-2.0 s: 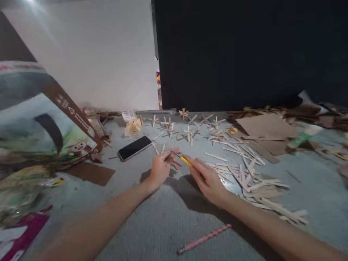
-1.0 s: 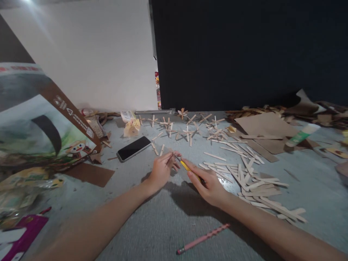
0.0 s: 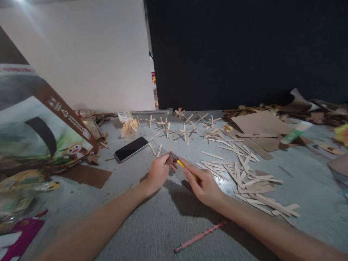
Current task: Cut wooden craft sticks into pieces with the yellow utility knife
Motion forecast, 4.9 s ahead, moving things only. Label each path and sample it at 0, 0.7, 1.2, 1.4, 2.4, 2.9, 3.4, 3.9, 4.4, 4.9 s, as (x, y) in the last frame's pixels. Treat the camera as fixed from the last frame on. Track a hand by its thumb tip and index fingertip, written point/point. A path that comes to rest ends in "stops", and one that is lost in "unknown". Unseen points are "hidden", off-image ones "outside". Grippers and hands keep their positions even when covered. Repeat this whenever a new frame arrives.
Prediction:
yellow utility knife: (184, 167) (190, 161) (189, 165) (188, 165) (185, 169) (185, 166) (187, 164) (186, 165) (183, 167) (193, 155)
wooden craft stick: (171, 156) (167, 147) (173, 148) (173, 148) (171, 150) (171, 148) (173, 148) (171, 149) (170, 149) (169, 146)
left hand: (175, 155)/(176, 164) (171, 150)/(174, 157) (174, 153)/(174, 163) (174, 154)/(174, 165) (174, 155)/(173, 165) (173, 154)/(174, 163) (174, 155)/(174, 165) (173, 156)/(173, 165) (172, 156)/(173, 165) (173, 150)/(172, 151)
right hand: (186, 172)/(177, 160) (189, 165)/(183, 156) (190, 168)/(183, 154) (189, 168)/(183, 155) (185, 165)/(181, 156) (187, 163)/(183, 154) (187, 167)/(183, 155) (185, 169)/(180, 156) (183, 165)/(179, 156) (193, 158)/(190, 147)

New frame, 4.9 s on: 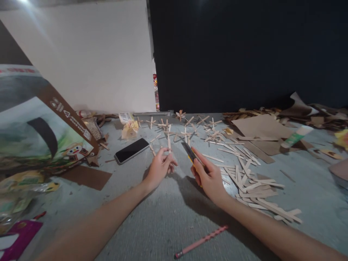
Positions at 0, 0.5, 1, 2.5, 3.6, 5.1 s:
wooden craft stick: (170, 148) (183, 159) (183, 162) (183, 161) (183, 161) (171, 154)
left hand: (174, 153)/(172, 153) (180, 161)/(179, 168) (181, 164)/(179, 171) (179, 160)/(177, 165) (179, 159)/(177, 164) (181, 162)/(169, 142)
right hand: (194, 160)/(191, 149) (190, 160)/(196, 170) (189, 161)/(194, 168) (189, 161)/(193, 167) (190, 160)/(198, 167) (194, 164)/(181, 155)

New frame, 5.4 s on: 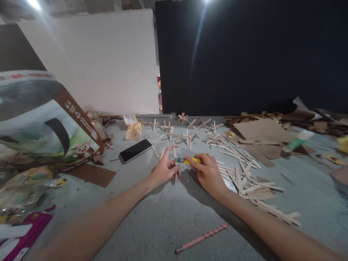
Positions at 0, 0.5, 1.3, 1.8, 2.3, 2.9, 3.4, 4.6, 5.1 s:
yellow utility knife: (192, 161) (192, 162) (193, 160) (192, 161) (194, 161) (194, 160) (194, 159) (203, 152) (201, 156)
left hand: (183, 167)/(178, 148) (182, 165)/(179, 149) (182, 164)/(178, 148) (182, 164)/(177, 147) (182, 166)/(180, 149) (182, 164)/(178, 147) (182, 166)/(180, 148) (182, 167)/(181, 150) (181, 157)/(178, 163)
right hand: (198, 165)/(183, 156) (198, 165)/(183, 156) (199, 164)/(184, 154) (198, 164)/(183, 156) (198, 164)/(184, 155) (199, 165)/(184, 155) (197, 163)/(184, 155) (204, 157)/(195, 148) (199, 161)/(195, 151)

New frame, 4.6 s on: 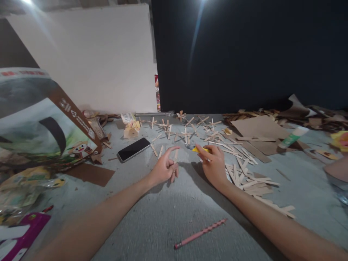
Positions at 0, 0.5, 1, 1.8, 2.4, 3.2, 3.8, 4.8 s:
yellow utility knife: (201, 150) (199, 154) (191, 164) (190, 163) (189, 164) (187, 165) (193, 158) (188, 165)
wooden craft stick: (176, 157) (172, 151) stops
left hand: (180, 165)/(179, 148) (179, 155)/(177, 161) (177, 154)/(178, 160) (178, 155)/(180, 161) (179, 155)/(180, 163) (179, 156)/(180, 164) (177, 153)/(178, 159) (178, 154)/(179, 164)
right hand: (202, 154)/(193, 146) (197, 158)/(193, 148) (192, 165)/(184, 153) (191, 165)/(183, 154) (190, 165)/(183, 155) (186, 166)/(182, 160) (191, 161)/(188, 150) (188, 168)/(182, 154)

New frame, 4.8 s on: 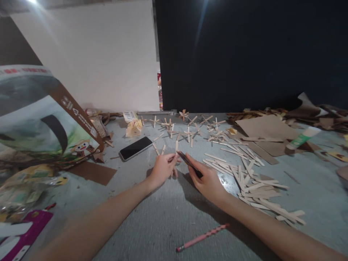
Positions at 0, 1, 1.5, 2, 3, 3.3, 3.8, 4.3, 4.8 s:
left hand: (181, 154)/(181, 163) (181, 157)/(179, 168) (179, 154)/(181, 163) (180, 153)/(181, 163) (181, 157)/(179, 170) (180, 157)/(180, 167) (178, 154)/(179, 163) (179, 153)/(175, 148) (181, 153)/(174, 154)
right hand: (190, 168)/(184, 154) (187, 171)/(181, 157) (187, 165)/(183, 155) (190, 166)/(183, 154) (187, 171)/(182, 157) (185, 169)/(183, 156) (191, 163)/(189, 154) (190, 164)/(185, 153) (192, 161)/(186, 154)

